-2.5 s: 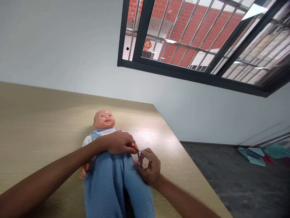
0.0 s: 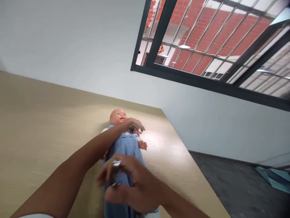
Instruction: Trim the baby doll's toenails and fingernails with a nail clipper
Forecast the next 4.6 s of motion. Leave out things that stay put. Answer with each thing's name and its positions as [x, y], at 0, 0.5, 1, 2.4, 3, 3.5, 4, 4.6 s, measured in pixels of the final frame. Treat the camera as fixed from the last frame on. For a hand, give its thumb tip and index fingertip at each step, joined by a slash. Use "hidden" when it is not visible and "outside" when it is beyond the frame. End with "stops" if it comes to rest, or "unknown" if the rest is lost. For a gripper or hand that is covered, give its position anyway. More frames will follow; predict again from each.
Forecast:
metal nail clipper: [115, 173] [106, 190] [154, 125] [149, 144] [156, 136] [153, 140] [150, 146] [139, 135]
baby doll in blue overalls: [124, 151] [124, 151] [125, 155] [123, 157] [122, 157] [127, 159] [137, 160] [135, 158]
right hand: [110, 186]/[116, 178] outside/[111, 199] [148, 130]/[154, 133] [150, 145]/[151, 147] [159, 141]/[157, 134] [157, 146]/[153, 140] [152, 157]/[148, 146] [137, 139]/[137, 134]

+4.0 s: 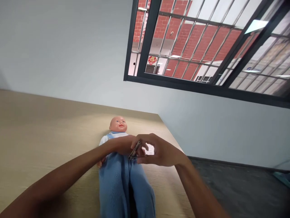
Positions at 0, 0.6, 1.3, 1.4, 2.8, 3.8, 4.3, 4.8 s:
metal nail clipper: [135, 151] [127, 141] [126, 139] [126, 139] [116, 155] [115, 156] [114, 163] [114, 163]
baby doll in blue overalls: [121, 166] [121, 164] [123, 158] [124, 159] [117, 165] [119, 166] stops
left hand: [134, 150]/[137, 152] [110, 167]/[114, 153] [124, 160]/[118, 158] [124, 162]/[119, 160] [119, 160]/[117, 157] stops
right hand: [137, 162]/[134, 151] [125, 145]/[127, 140] [124, 143]/[126, 139] [123, 141]/[126, 136] [113, 159]/[115, 155] [113, 160]/[114, 157] [111, 166]/[114, 163] [110, 167]/[112, 165]

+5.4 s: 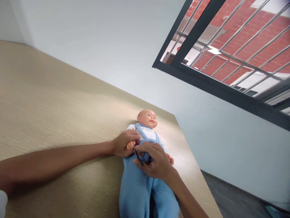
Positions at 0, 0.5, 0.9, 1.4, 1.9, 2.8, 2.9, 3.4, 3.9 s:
metal nail clipper: [138, 155] [138, 155] [137, 157] [135, 158] [137, 157] [136, 157] [135, 159] stops
right hand: [134, 159]/[136, 151] [135, 157]/[134, 155] [134, 159]/[134, 157] [132, 160]/[136, 159] [133, 158]/[136, 159] [132, 159]/[134, 159] stops

